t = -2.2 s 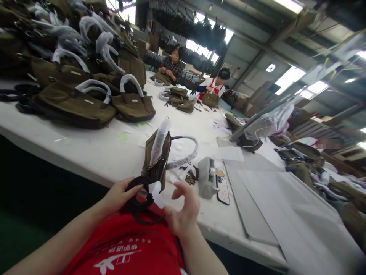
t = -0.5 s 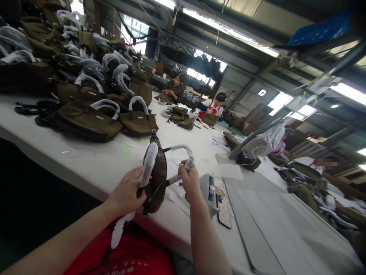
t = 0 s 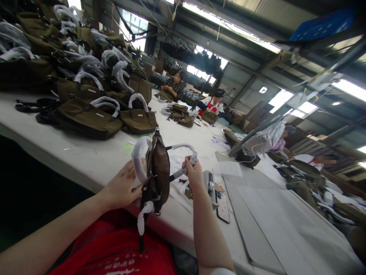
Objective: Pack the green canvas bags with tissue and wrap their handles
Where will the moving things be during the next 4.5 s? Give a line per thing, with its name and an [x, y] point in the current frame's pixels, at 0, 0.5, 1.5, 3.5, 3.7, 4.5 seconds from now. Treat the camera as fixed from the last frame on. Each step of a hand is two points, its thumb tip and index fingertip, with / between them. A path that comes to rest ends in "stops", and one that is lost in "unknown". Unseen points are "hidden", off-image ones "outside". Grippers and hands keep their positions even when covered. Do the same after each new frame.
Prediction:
green canvas bag with white-wrapped handles: [157, 174] [153, 176] [144, 190] [144, 179] [146, 180] [121, 200]
left hand: [141, 182]/[144, 165] [147, 214]/[146, 197] unknown
right hand: [186, 159]/[186, 161] [181, 163]/[181, 164] [169, 169]/[164, 166] [145, 179]/[142, 181] unknown

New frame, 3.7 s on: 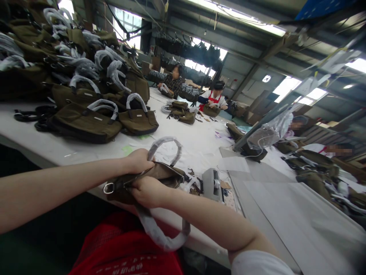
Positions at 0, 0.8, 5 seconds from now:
green canvas bag with white-wrapped handles: [146, 186] [117, 206] hidden
white tissue paper sheet: [300, 222] [300, 222] [293, 240]
left hand: [152, 164]/[153, 167] [127, 154]/[129, 153] unknown

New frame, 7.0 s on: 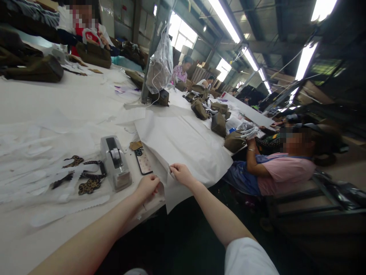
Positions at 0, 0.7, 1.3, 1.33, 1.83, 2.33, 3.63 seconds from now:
white tissue paper sheet: [186, 151] [187, 153] [187, 154] [187, 154] [183, 157] [179, 156] [159, 187]
left hand: [158, 180]/[159, 184] [165, 176]/[164, 182] [161, 181]/[158, 186] [161, 180]/[158, 186] [157, 178]/[153, 186] [146, 177]/[147, 186] [158, 180]/[155, 178]
right hand: [171, 167]/[169, 172] [166, 172]/[163, 173] [163, 178]/[160, 180] [164, 178]/[160, 180] [177, 167]/[173, 170] [183, 164]/[185, 161] [177, 176]/[175, 175]

